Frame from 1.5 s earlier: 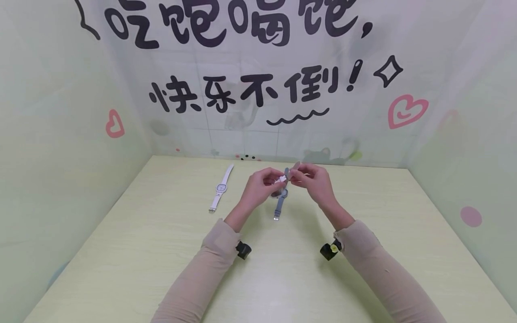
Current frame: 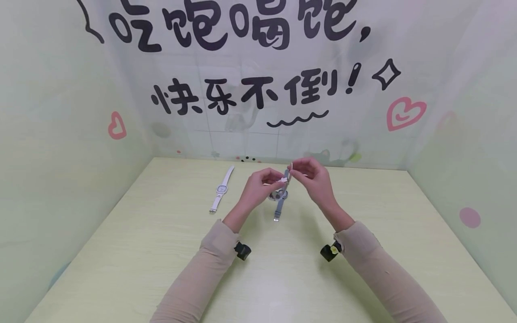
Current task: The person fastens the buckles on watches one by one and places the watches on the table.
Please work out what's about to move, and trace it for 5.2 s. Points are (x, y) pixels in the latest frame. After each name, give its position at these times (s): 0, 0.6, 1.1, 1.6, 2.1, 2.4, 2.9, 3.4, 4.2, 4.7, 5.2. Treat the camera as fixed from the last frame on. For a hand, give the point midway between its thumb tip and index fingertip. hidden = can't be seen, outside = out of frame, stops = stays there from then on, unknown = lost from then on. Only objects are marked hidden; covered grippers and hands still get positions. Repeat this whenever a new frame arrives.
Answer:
right hand: (284, 167) (285, 168) (285, 170) (284, 172) (285, 173) (283, 174) (282, 176) (281, 178) (280, 181) stops

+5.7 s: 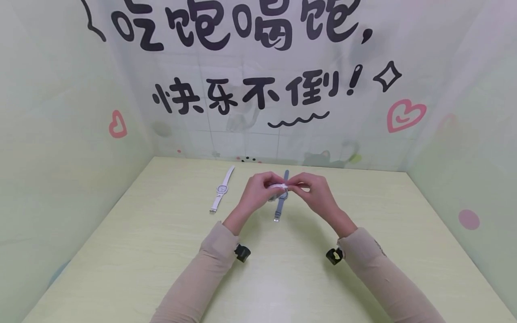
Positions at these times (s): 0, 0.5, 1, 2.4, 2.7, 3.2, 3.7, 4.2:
left hand: (277, 186) (276, 184) (277, 181) (269, 185) (266, 186) (269, 182) (270, 184) (272, 187)

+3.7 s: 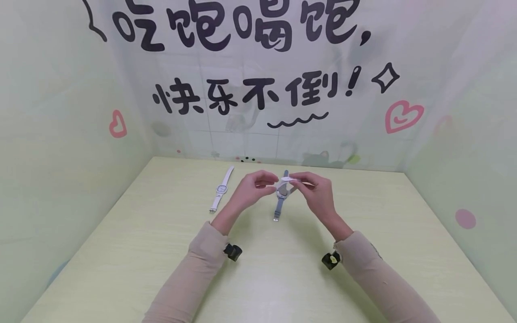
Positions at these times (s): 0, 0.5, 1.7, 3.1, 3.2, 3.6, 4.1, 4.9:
right hand: (283, 179) (284, 179) (282, 182) (275, 188) (276, 187) stops

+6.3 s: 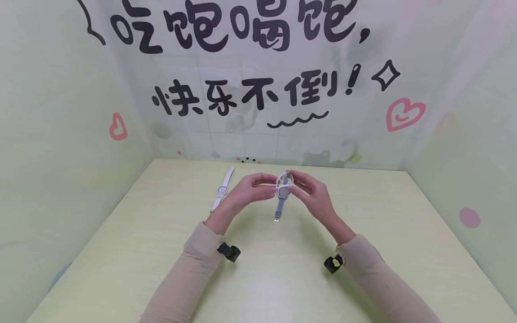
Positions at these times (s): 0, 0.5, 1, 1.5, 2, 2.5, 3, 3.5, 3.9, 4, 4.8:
pale pink-white wristwatch: (284, 186) (284, 186) (282, 186) (279, 184) (276, 184) (272, 187) (270, 187) (268, 188) (267, 189) stops
left hand: (270, 185) (269, 184) (267, 183) (264, 181) (261, 181) (257, 183) (255, 183) (254, 185) (253, 187) stops
right hand: (281, 180) (281, 180) (280, 181) (278, 182) (274, 182) (270, 184) (267, 184) (265, 186) (263, 187) (262, 187) (259, 188)

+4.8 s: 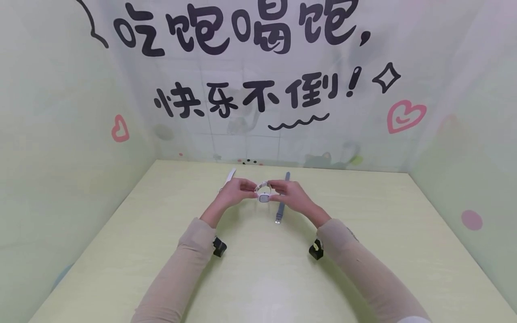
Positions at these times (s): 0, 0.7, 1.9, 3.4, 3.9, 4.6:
pale pink-white wristwatch: (264, 193) (261, 197) (258, 205) (258, 206) (259, 208) (260, 209)
left hand: (251, 190) (248, 195) (244, 204) (245, 199) (252, 199) (262, 201)
right hand: (260, 190) (257, 193) (254, 202) (263, 195) (269, 194) (274, 191)

